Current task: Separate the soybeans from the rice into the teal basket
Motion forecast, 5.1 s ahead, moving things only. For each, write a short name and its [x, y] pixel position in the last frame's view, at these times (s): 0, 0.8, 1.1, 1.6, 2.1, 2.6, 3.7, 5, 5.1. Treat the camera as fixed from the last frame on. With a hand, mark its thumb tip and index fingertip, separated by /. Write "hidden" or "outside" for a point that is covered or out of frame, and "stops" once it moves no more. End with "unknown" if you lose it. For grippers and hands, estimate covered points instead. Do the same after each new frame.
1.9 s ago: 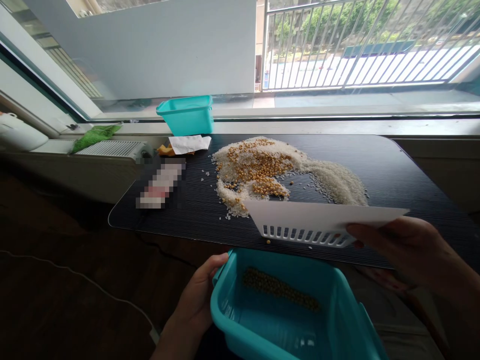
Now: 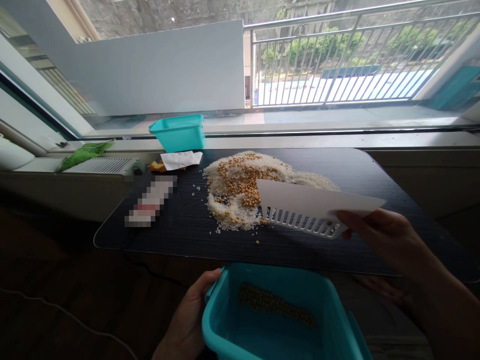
white slotted plastic scraper: [312, 207] [308, 242] [271, 233] [332, 200] [321, 210] [310, 203] [238, 220] [310, 208] [310, 207]
teal basket containing soybeans: [279, 318] [270, 322] [259, 317] [280, 318] [281, 319] [280, 318] [223, 313] [284, 322] [284, 323]
left hand: [225, 270]/[227, 278] [215, 267]/[207, 277] [204, 267]/[200, 275] [222, 268]/[221, 274] [224, 268]/[229, 273] [224, 267]/[228, 273] [180, 263]/[175, 270] [224, 268]/[226, 273] [224, 268]/[226, 273]
right hand: [337, 214]/[338, 217] [334, 248]/[331, 248] [298, 244]/[300, 247] [348, 215]/[358, 228] [345, 223]/[347, 229] [331, 212]/[336, 216] [259, 230]/[265, 238] [333, 217]/[332, 217] [333, 217]/[332, 217]

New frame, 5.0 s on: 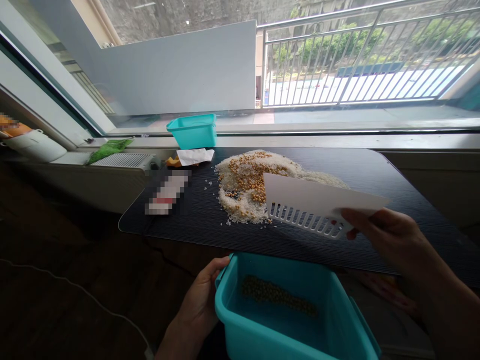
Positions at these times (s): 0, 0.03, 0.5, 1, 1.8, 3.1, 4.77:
white slotted plastic scraper: [319, 204] [319, 203] [328, 219] [316, 234] [354, 200] [331, 208] [286, 223]
teal basket containing soybeans: [289, 311] [289, 311] [288, 309] [288, 311] [287, 306] [288, 309] [280, 303]
left hand: [232, 258]/[234, 262] [232, 258]/[235, 262] [232, 258]/[232, 264] [231, 258]/[229, 265] [233, 258]/[235, 264] [233, 258]/[235, 265] [229, 257]/[223, 265]
right hand: [341, 212]/[340, 214] [341, 212]/[341, 214] [350, 231]/[355, 236] [345, 246]/[343, 246] [376, 219]/[380, 230] [349, 224]/[354, 235] [298, 241]/[290, 240]

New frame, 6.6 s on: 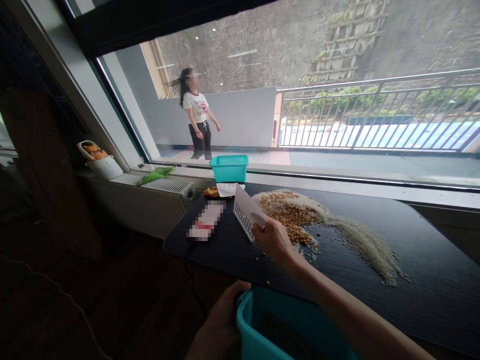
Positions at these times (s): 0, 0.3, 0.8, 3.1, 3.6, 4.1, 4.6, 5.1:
white slotted plastic scraper: [247, 211] [271, 211] [237, 241] [238, 247] [239, 230] [339, 216] [365, 247] [375, 252]
teal basket containing soybeans: [291, 332] [295, 333] [289, 337] [235, 319] [238, 319] [285, 341] outside outside
left hand: [252, 284]/[251, 286] [252, 284]/[255, 288] [251, 284]/[254, 288] [201, 275]/[191, 283] [202, 274]/[200, 278] unknown
right hand: [251, 224]/[254, 221] [270, 222]/[272, 226] [251, 254]/[249, 263] [252, 253]/[252, 260] [250, 243]/[251, 252] [355, 239]/[366, 256] [393, 262]/[396, 268] [404, 269]/[406, 275]

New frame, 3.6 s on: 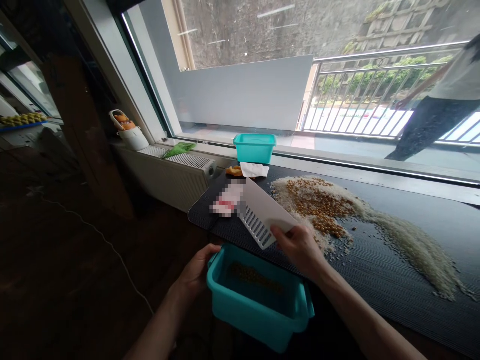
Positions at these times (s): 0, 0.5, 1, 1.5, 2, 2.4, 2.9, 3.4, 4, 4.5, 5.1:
white slotted plastic scraper: [264, 213] [396, 213] [421, 252] [434, 260] [452, 302] [457, 301] [378, 240] [368, 245] [385, 255] [381, 260] [369, 257]
teal basket containing soybeans: [257, 295] [305, 325] outside outside outside outside [348, 358] [347, 357] outside stops
right hand: [276, 228]/[275, 236] [418, 242]/[427, 263] [463, 276]/[462, 284] [479, 288]/[476, 293] outside outside [410, 257]/[407, 263] [403, 261]/[401, 266] [421, 277]/[422, 283] [422, 278]/[422, 286] [411, 279]/[409, 284]

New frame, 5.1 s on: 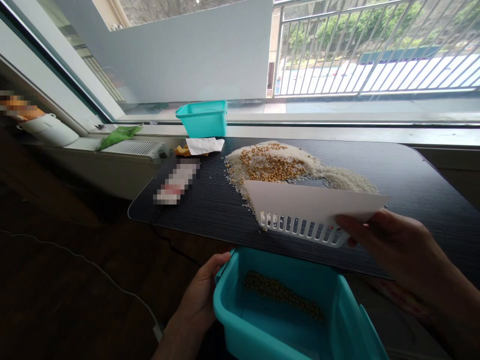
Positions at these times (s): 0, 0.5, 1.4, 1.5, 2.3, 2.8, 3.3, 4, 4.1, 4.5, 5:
white slotted plastic scraper: [310, 211] [321, 222] [331, 200] [319, 198] [312, 202] [305, 206] [292, 218] [323, 199] [333, 195] [322, 199] [318, 211]
teal basket containing soybeans: [290, 307] [292, 306] [290, 302] [291, 302] [284, 303] stops
right hand: [341, 224]/[342, 228] [348, 232]/[348, 232] [351, 214]/[353, 219] [341, 212]/[342, 217] [332, 215]/[336, 220] [330, 218]/[333, 225] [320, 231]/[315, 228] [341, 213]/[344, 218] [351, 210]/[353, 216] [341, 211]/[344, 218] [345, 221]/[347, 229]

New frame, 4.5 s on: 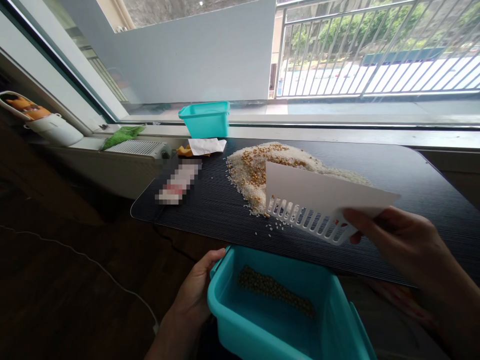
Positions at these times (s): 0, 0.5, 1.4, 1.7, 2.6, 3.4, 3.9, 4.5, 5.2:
white slotted plastic scraper: [323, 200] [319, 213] [331, 228] [305, 216] [354, 201] [316, 196] [333, 199] [318, 204] [324, 210]
right hand: [342, 213]/[345, 219] [345, 223]/[347, 230] [355, 242]/[355, 236] [333, 229]/[337, 233] [377, 215]/[381, 225] [340, 206]/[339, 210] [352, 213]/[355, 220] [344, 219]/[347, 227] [349, 225]/[357, 236]

